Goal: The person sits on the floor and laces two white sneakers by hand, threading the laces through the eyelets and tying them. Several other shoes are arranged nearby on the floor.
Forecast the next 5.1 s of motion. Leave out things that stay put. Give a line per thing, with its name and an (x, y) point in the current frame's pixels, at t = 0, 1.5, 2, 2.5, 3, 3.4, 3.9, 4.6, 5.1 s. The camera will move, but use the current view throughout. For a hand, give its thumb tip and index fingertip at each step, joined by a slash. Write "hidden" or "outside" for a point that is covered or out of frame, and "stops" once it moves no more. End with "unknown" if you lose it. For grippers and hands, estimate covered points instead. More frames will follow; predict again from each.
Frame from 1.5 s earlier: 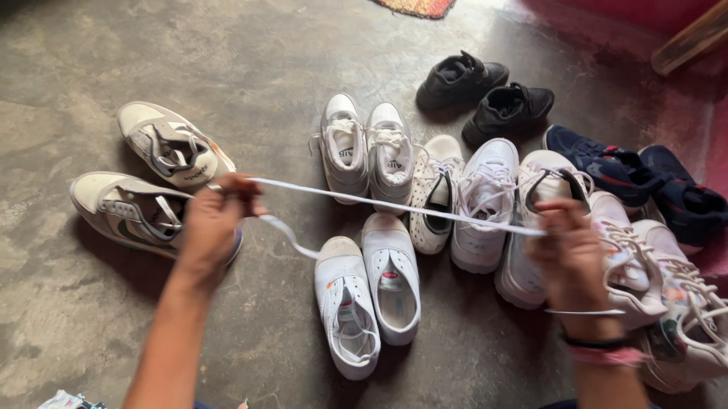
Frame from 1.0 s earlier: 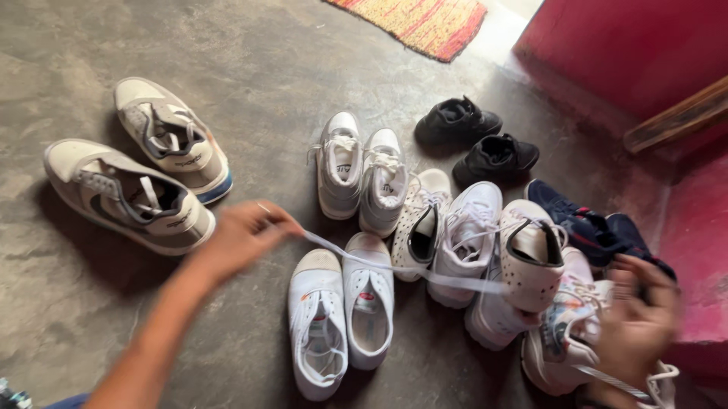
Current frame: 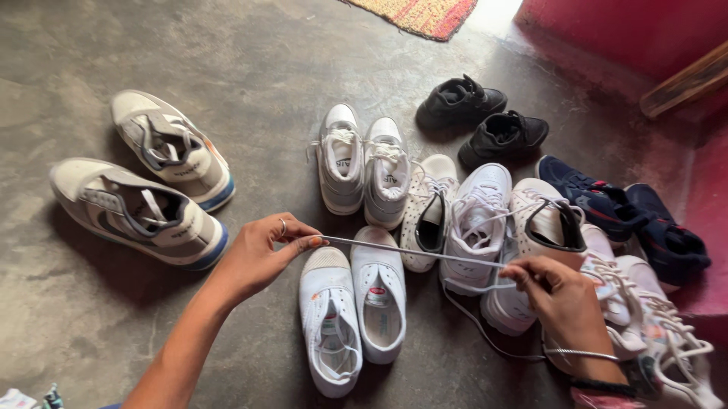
white shoelace: (432, 256) (410, 303) (402, 328) (405, 324) (399, 328) (401, 322) (402, 327) (462, 300) (390, 277)
white canvas sneaker with red label: (379, 293) (372, 303) (366, 308) (363, 306) (360, 307) (362, 304) (365, 307) (370, 307) (371, 295)
left hand: (315, 241)/(315, 238) (374, 300)/(368, 295) (374, 293)/(369, 282) (364, 285)/(366, 277) (364, 287)/(365, 279) (366, 286)/(366, 277) (375, 288)/(374, 278) (371, 289)/(371, 273) (376, 280)/(368, 267)
right hand: (511, 273)/(505, 269) (400, 281)/(398, 270) (389, 284)/(390, 276) (384, 287)/(385, 282) (381, 286)/(385, 278) (380, 284)/(384, 277) (389, 283)/(391, 277) (377, 282)/(385, 260) (393, 291)/(401, 260)

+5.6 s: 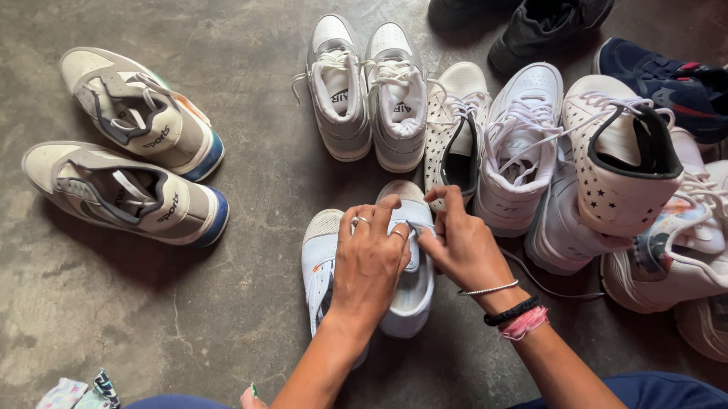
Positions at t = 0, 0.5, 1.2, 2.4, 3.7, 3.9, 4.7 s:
white shoelace: (414, 231) (399, 218) (417, 254) (403, 241) (349, 226) (226, 255) (376, 255)
white canvas sneaker with red label: (407, 259) (417, 246) (418, 253) (419, 261) (413, 246) (424, 250) (422, 264)
left hand: (406, 243)/(400, 226) (371, 223)/(362, 210) (413, 268)/(387, 230) (404, 248)/(395, 236) (277, 200)/(267, 180) (146, 205)/(127, 185) (332, 203)/(342, 195)
right hand: (421, 230)/(434, 198) (413, 228)/(420, 194) (421, 251)/(429, 241) (415, 246)/(425, 239) (447, 250)/(445, 221) (453, 247)/(450, 212) (440, 232)/(452, 228)

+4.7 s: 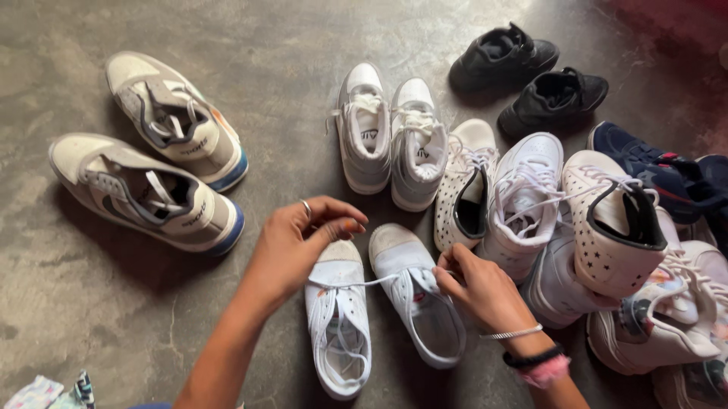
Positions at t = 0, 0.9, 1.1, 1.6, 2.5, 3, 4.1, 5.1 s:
white shoelace: (378, 281) (453, 262) (447, 249) (387, 246) (400, 243) (401, 229) (382, 246) (303, 262)
white canvas sneaker with red label: (416, 295) (439, 301) (439, 301) (405, 299) (382, 293) (385, 289) (395, 298) (388, 296)
left hand: (348, 226)/(358, 220) (451, 265)/(455, 255) (432, 242)/(430, 233) (374, 200)/(378, 199) (383, 206)/(388, 205) (376, 199)/(380, 200) (310, 227)/(313, 227) (159, 172)/(164, 167)
right hand: (436, 267)/(447, 266) (472, 274)/(474, 260) (458, 266)/(461, 239) (418, 273)/(422, 263) (399, 267)/(400, 258) (413, 252)/(413, 249) (424, 256)/(429, 255) (406, 274)/(400, 257)

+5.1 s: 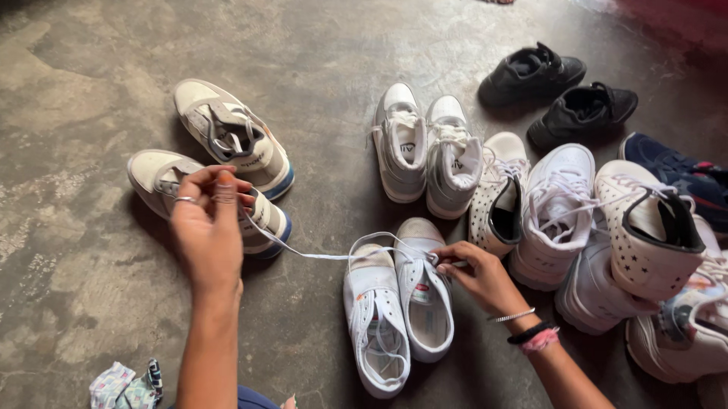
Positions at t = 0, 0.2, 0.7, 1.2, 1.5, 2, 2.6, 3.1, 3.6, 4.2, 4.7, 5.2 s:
white shoelace: (347, 254) (353, 255) (367, 250) (496, 244) (505, 274) (385, 228) (391, 251) (302, 222) (310, 222) (348, 226) (386, 237) (392, 232)
white canvas sneaker with red label: (423, 290) (424, 285) (426, 286) (446, 293) (446, 293) (446, 293) (434, 282) (420, 276) (433, 284) (440, 281) stops
left hand: (231, 173)/(233, 170) (281, 178)/(285, 179) (299, 183)/(296, 183) (435, 259)/(422, 235) (490, 270)/(502, 232) (331, 200)/(332, 193) (341, 192)/(342, 192) (170, 178)/(153, 172) (194, 175)/(176, 158) (418, 257)/(416, 245) (364, 218)/(365, 228) (346, 214)/(352, 222)
right hand: (440, 269)/(434, 253) (440, 260)/(441, 252) (455, 243)/(456, 243) (602, 252)/(565, 243) (505, 285)/(491, 244) (455, 258)/(457, 236) (453, 254)/(456, 249) (423, 286)/(437, 236) (444, 290)/(457, 264) (435, 262)/(438, 257) (448, 258)/(445, 258) (441, 249)/(441, 237)

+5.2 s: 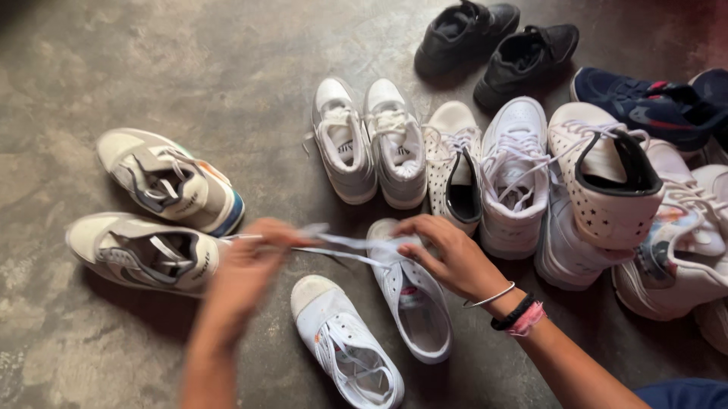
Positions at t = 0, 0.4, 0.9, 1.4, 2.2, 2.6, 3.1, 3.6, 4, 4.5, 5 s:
white shoelace: (347, 245) (368, 230) (380, 239) (375, 256) (379, 262) (379, 261) (372, 254) (358, 248) (368, 253) (312, 253) (328, 264)
left hand: (293, 240)/(302, 246) (379, 262)/(381, 254) (385, 253)/(372, 252) (400, 283)/(385, 277) (389, 282)/(386, 276) (386, 281)/(384, 276) (389, 270)/(386, 271) (383, 263)/(373, 257) (350, 231)/(347, 237) (189, 206)/(198, 210) (258, 250)/(259, 250)
right hand: (402, 250)/(401, 235) (404, 247)/(409, 207) (398, 270)/(391, 253) (412, 267)/(416, 254) (407, 277)/(412, 265) (406, 280)/(415, 270) (407, 284)/(415, 273) (402, 279)/(409, 258) (405, 286)/(406, 238) (409, 292)/(405, 231) (408, 279)/(401, 233)

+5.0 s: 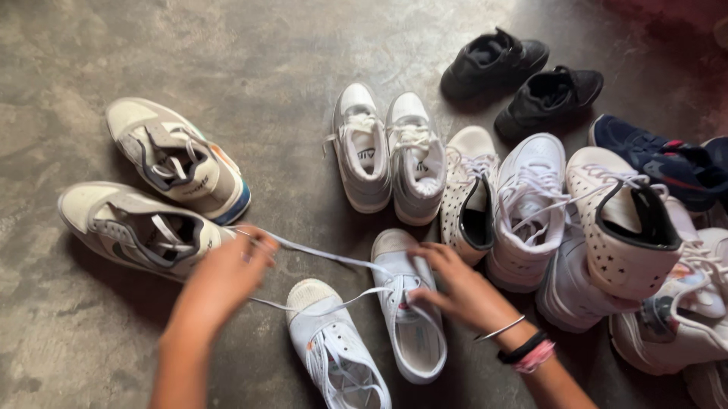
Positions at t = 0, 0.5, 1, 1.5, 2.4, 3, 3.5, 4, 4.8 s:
white shoelace: (330, 267) (375, 280) (394, 289) (391, 283) (368, 276) (331, 306) (377, 301) (373, 290) (338, 285)
white canvas sneaker with red label: (409, 304) (413, 305) (406, 310) (407, 304) (400, 301) (400, 301) (399, 301) (391, 298) (392, 305)
left hand: (263, 241)/(262, 241) (373, 276)/(371, 258) (389, 296)/(386, 275) (380, 283)/(379, 283) (369, 268)/(358, 265) (146, 263)/(178, 278) (389, 284)/(392, 265) (362, 290)/(353, 285) (389, 311)/(368, 286)
right hand: (407, 296)/(408, 249) (439, 271)/(432, 253) (421, 294)/(414, 279) (407, 299)/(410, 265) (448, 286)/(447, 263) (444, 316)/(448, 299) (405, 323)/(413, 287) (407, 293)/(407, 283) (393, 300)/(396, 290)

